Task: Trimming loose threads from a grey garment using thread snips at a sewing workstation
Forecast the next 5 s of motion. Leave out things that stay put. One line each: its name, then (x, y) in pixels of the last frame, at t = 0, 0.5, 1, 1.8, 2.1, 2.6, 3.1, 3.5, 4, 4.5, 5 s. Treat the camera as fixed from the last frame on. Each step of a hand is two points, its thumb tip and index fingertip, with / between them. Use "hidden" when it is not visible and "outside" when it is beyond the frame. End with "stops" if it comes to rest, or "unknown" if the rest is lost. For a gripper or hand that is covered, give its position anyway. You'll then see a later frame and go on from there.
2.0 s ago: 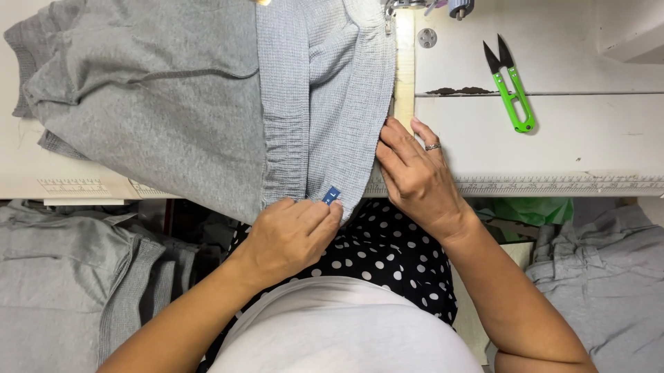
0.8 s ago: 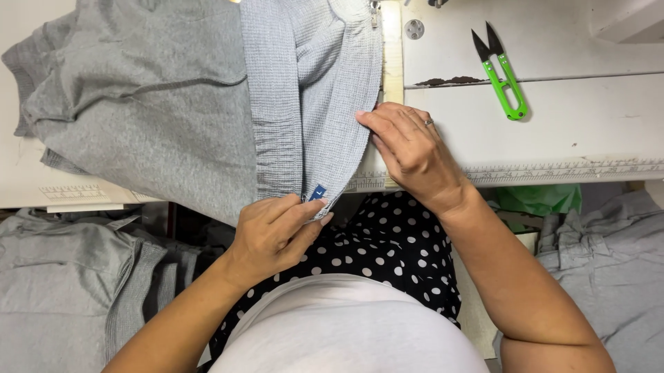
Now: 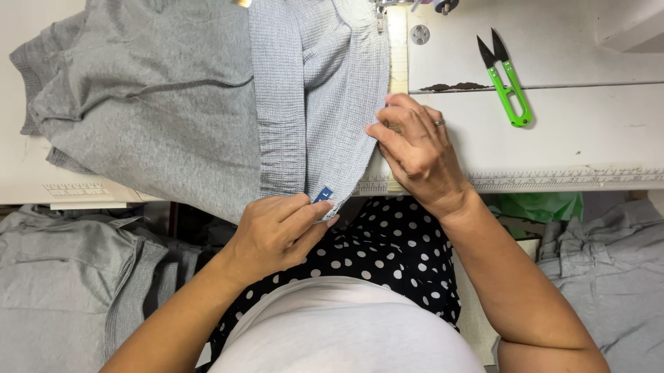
grey pants with ribbed waistband: (220, 102) (202, 100) (209, 83) (199, 78) (199, 75) (196, 72) (187, 72) (202, 74) (195, 75) (212, 89) (213, 95)
left hand: (329, 217)/(330, 207) (352, 88)/(357, 51) (366, 98)/(365, 68) (365, 85)/(366, 51) (359, 74)/(367, 62) (364, 66)/(359, 47) (348, 43)/(349, 44) (316, 140)/(275, 127) (311, 116)/(295, 126) (296, 135)/(293, 135) (335, 175)/(335, 168)
right hand: (374, 131)/(370, 130) (380, 132)/(371, 131) (381, 128)/(372, 125) (381, 108)/(370, 107) (382, 96)/(370, 96) (383, 80)/(369, 80) (389, 66)/(374, 65) (400, 60)/(384, 56) (350, 147)/(350, 126) (311, 162)/(310, 151) (383, 93)/(378, 84)

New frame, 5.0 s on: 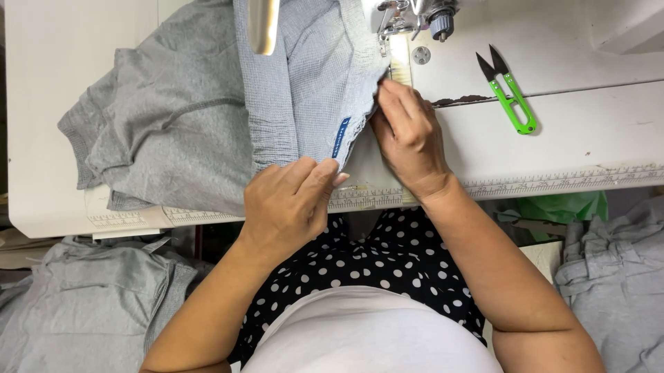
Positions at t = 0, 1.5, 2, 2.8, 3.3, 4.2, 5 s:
grey pants with ribbed waistband: (228, 112) (231, 130) (226, 134) (231, 129) (227, 124) (217, 121) (218, 123)
left hand: (338, 174)/(337, 168) (346, 207)/(344, 198) (352, 210)/(346, 211) (361, 129)/(369, 100) (362, 117)/(364, 88) (361, 85)/(357, 59) (335, 106)/(334, 112)
right hand: (380, 102)/(374, 94) (378, 136)/(379, 128) (389, 136)/(371, 120) (407, 129)/(370, 121) (400, 115)/(367, 109) (396, 79)/(365, 73) (414, 80)/(412, 54)

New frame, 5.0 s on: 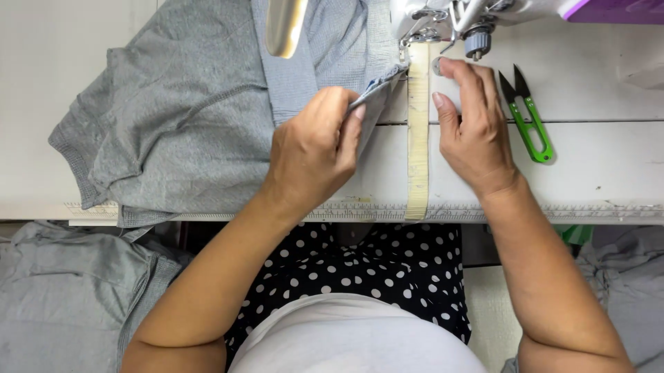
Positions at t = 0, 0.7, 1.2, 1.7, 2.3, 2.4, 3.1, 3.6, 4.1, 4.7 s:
grey pants with ribbed waistband: (228, 114) (236, 131) (232, 128) (232, 118) (227, 123) (227, 122) (232, 116) (225, 123) (228, 119) (229, 113)
left hand: (357, 111)/(354, 116) (372, 187)/(378, 174) (380, 180)/(376, 175) (383, 169)/(375, 167) (384, 150)/(379, 146) (381, 142)/(379, 139) (364, 113)/(368, 111) (385, 156)/(383, 150) (375, 126)/(382, 112) (373, 116)/(383, 100)
right hand: (441, 92)/(443, 64) (407, 131)/(394, 120) (399, 138)/(386, 126) (400, 129)/(383, 117) (402, 108)/(385, 96) (404, 104)/(387, 92) (406, 81)/(390, 75) (397, 117)/(390, 109) (397, 133)/(388, 116) (394, 116)/(385, 100)

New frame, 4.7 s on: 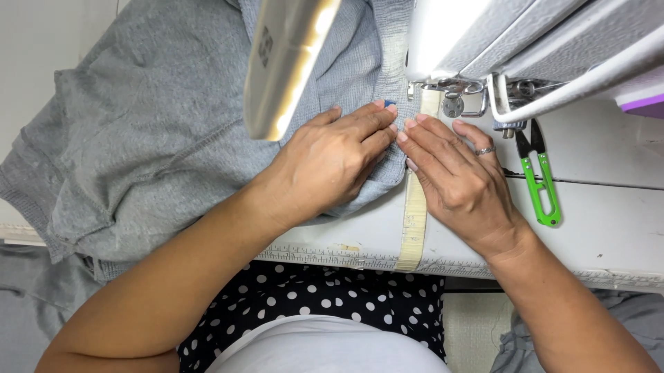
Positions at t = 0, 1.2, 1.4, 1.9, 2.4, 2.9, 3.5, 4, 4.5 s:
grey pants with ribbed waistband: (207, 135) (212, 124) (210, 125) (190, 129) (228, 120) (214, 126) (209, 115) (209, 118) (221, 123)
left hand: (382, 154)/(395, 135) (390, 124)/(399, 99) (388, 118)/(400, 89) unknown
right hand: (406, 160)/(398, 139) (423, 130)/(411, 114) (426, 130)/(414, 112) (427, 140)/(413, 122) (462, 79)/(473, 87) (359, 31)/outside outside outside (429, 64)/(423, 62)

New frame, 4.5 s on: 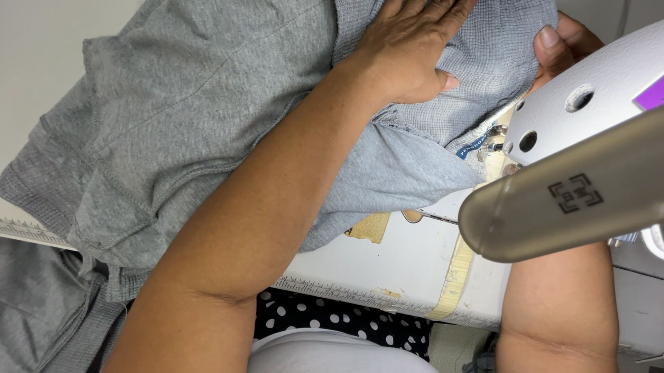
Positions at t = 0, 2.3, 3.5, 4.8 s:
grey pants with ribbed waistband: (249, 119) (261, 125) (236, 186) (305, 220)
left hand: (459, 82)/outside (447, 66)/(470, 7) unknown
right hand: (481, 116)/(473, 110) (527, 175)/(534, 178) (453, 237)/(464, 219) (506, 236)/(485, 241)

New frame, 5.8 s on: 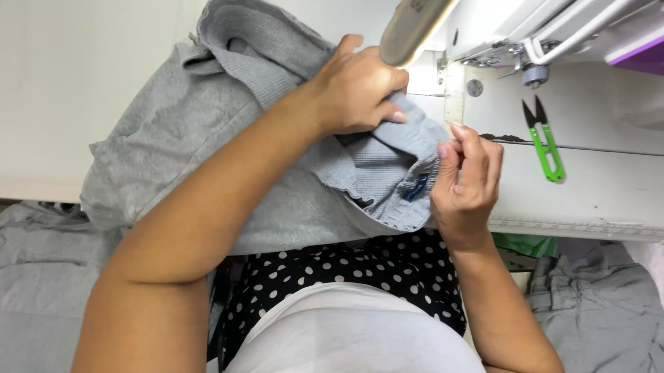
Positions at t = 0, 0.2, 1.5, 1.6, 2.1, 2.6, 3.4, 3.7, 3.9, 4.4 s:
grey pants with ribbed waistband: (254, 119) (249, 120) (291, 175) (292, 173) (286, 171) (260, 136) (259, 165) (252, 169) (245, 170) (247, 175)
green thread snips: (543, 142) (543, 142) (543, 142) (543, 142) (543, 142) (543, 142) (543, 142) (543, 142) (527, 153) (424, 163)
left hand: (410, 119)/(392, 97) (407, 112)/(408, 100) (374, 119)/(366, 124) (372, 118)/(365, 124) (363, 95)/(370, 109) (408, 80)/(394, 79) (363, 163)/(358, 127) (376, 140)/(364, 157) (377, 138)/(352, 163) (380, 150)/(380, 152)
right hand: (449, 145)/(457, 128) (429, 146)/(452, 117) (436, 183)/(431, 173) (437, 182)/(431, 172) (421, 171)/(429, 167) (401, 187)/(398, 167) (337, 211)/(341, 179) (489, 165)/(498, 150) (521, 164)/(530, 150) (391, 170)/(402, 154)

